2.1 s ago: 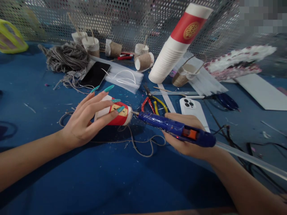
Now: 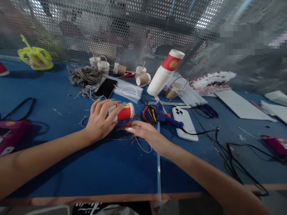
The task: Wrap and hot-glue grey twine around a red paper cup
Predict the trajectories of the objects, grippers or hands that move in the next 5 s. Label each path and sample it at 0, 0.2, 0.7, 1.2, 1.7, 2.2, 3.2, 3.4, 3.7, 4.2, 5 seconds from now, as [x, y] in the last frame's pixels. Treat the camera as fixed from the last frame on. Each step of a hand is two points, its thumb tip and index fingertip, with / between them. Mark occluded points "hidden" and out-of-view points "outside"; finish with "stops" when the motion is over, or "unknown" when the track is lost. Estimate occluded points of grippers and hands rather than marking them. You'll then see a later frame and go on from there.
red and white paper cup: [122, 112] [121, 111] [123, 116] [125, 118] [125, 119] [125, 118] [124, 119] [124, 119] [124, 119] [124, 120] [125, 122]
strand of grey twine: [136, 139] [136, 138] [143, 137] stops
left hand: [114, 116]/[122, 106] [115, 116]/[122, 106] [121, 119]/[126, 109] [121, 122]/[129, 109] [121, 122]/[129, 109] [121, 122]/[128, 108] [122, 122]/[128, 111] [122, 122]/[128, 111] [121, 122]/[128, 111] [121, 123]/[128, 113] [121, 126]/[128, 115]
right hand: [127, 128]/[124, 126] [128, 126]/[136, 134] [132, 110]/[138, 115] [132, 107]/[141, 113] [132, 106]/[141, 112] [134, 105]/[142, 111] [132, 108]/[142, 112] [133, 105]/[141, 110] [132, 104]/[135, 105] [131, 106]/[132, 106] [130, 107]/[129, 106]

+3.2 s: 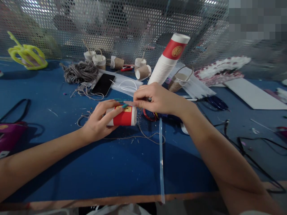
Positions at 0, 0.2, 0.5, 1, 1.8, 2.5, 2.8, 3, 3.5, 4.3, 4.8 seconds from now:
red and white paper cup: [122, 116] [122, 116] [122, 117] [122, 118] [122, 120] [126, 120] stops
left hand: [120, 119]/[125, 108] [120, 120]/[125, 107] [120, 120]/[125, 108] [119, 121]/[125, 110] [120, 124]/[125, 113] [121, 126]/[129, 110] [122, 128]/[128, 110] [121, 126]/[127, 112] [121, 126]/[128, 114] [121, 126]/[127, 115] [121, 127]/[127, 109]
right hand: [130, 104]/[141, 108] [131, 100]/[140, 106] [130, 100]/[133, 100] [129, 102]/[129, 101] [128, 103]/[127, 102] [134, 103]/[133, 102] [136, 103]/[133, 102] [136, 104]/[133, 103] [134, 105]/[130, 105] [131, 107]/[128, 105] [137, 104]/[135, 100]

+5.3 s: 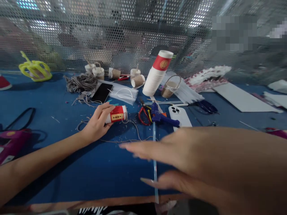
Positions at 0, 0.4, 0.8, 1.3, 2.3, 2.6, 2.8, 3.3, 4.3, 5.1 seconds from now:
blue hot glue gun: [161, 116] [160, 116] [160, 113] [165, 121] [160, 125] [160, 125] [161, 125] [161, 125] stops

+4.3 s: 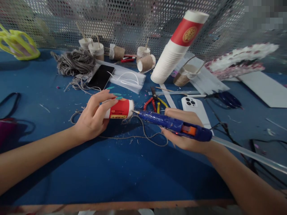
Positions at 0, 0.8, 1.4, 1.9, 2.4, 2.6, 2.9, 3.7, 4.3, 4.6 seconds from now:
blue hot glue gun: [175, 124] [176, 125] [178, 124] [179, 123] [179, 124] [180, 125] [179, 122] [178, 125] [182, 123] [176, 98]
right hand: [161, 125]/[172, 130] [163, 125]/[173, 131] [165, 124]/[175, 129] [166, 123]/[176, 129] [166, 125]/[177, 131] [166, 125]/[177, 131] [164, 124]/[174, 129] [164, 126]/[176, 133] [165, 123]/[174, 129] [166, 106]/[184, 102]

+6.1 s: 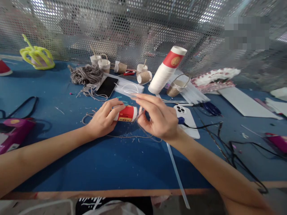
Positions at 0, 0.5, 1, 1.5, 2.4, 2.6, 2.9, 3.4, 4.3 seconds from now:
strand of grey twine: [144, 133] [153, 125] [154, 123] [152, 124] [149, 123] stops
left hand: [114, 114]/[125, 106] [115, 115]/[127, 106] [116, 117]/[127, 108] [117, 118]/[128, 110] [118, 118]/[128, 109] [119, 119]/[127, 109] [121, 119]/[127, 110] [120, 119]/[127, 110] [118, 120]/[128, 109]
right hand: [142, 111]/[129, 101] [149, 74]/[155, 98] [156, 67]/[158, 86] [150, 71]/[155, 89] [140, 81]/[147, 95] [138, 83]/[146, 97] [139, 84]/[147, 97] [148, 74]/[154, 89] [139, 81]/[145, 93]

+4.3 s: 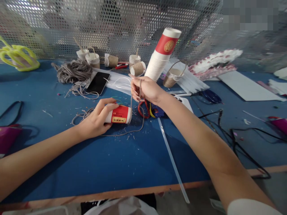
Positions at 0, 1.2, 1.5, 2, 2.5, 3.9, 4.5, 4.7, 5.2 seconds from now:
red and white paper cup: [118, 114] [120, 113] [120, 112] [118, 110] [114, 105] [117, 111] stops
blue hot glue gun: [159, 111] [159, 111] [159, 111] [159, 111] [160, 106] [164, 98] [161, 111] stops
strand of grey twine: [143, 119] [142, 119] [142, 120] [143, 118] [135, 135] stops
left hand: [110, 118]/[119, 105] [115, 118]/[121, 104] [114, 118]/[121, 104] [112, 115]/[119, 103] [106, 110]/[113, 98] [106, 114]/[117, 101] [109, 114]/[118, 101] stops
right hand: [128, 73]/[136, 85] [137, 60]/[143, 77] [140, 64]/[145, 78] [130, 78]/[140, 92] [174, 117]/[164, 105] [157, 107]/[157, 111] [151, 118]/[156, 122] stops

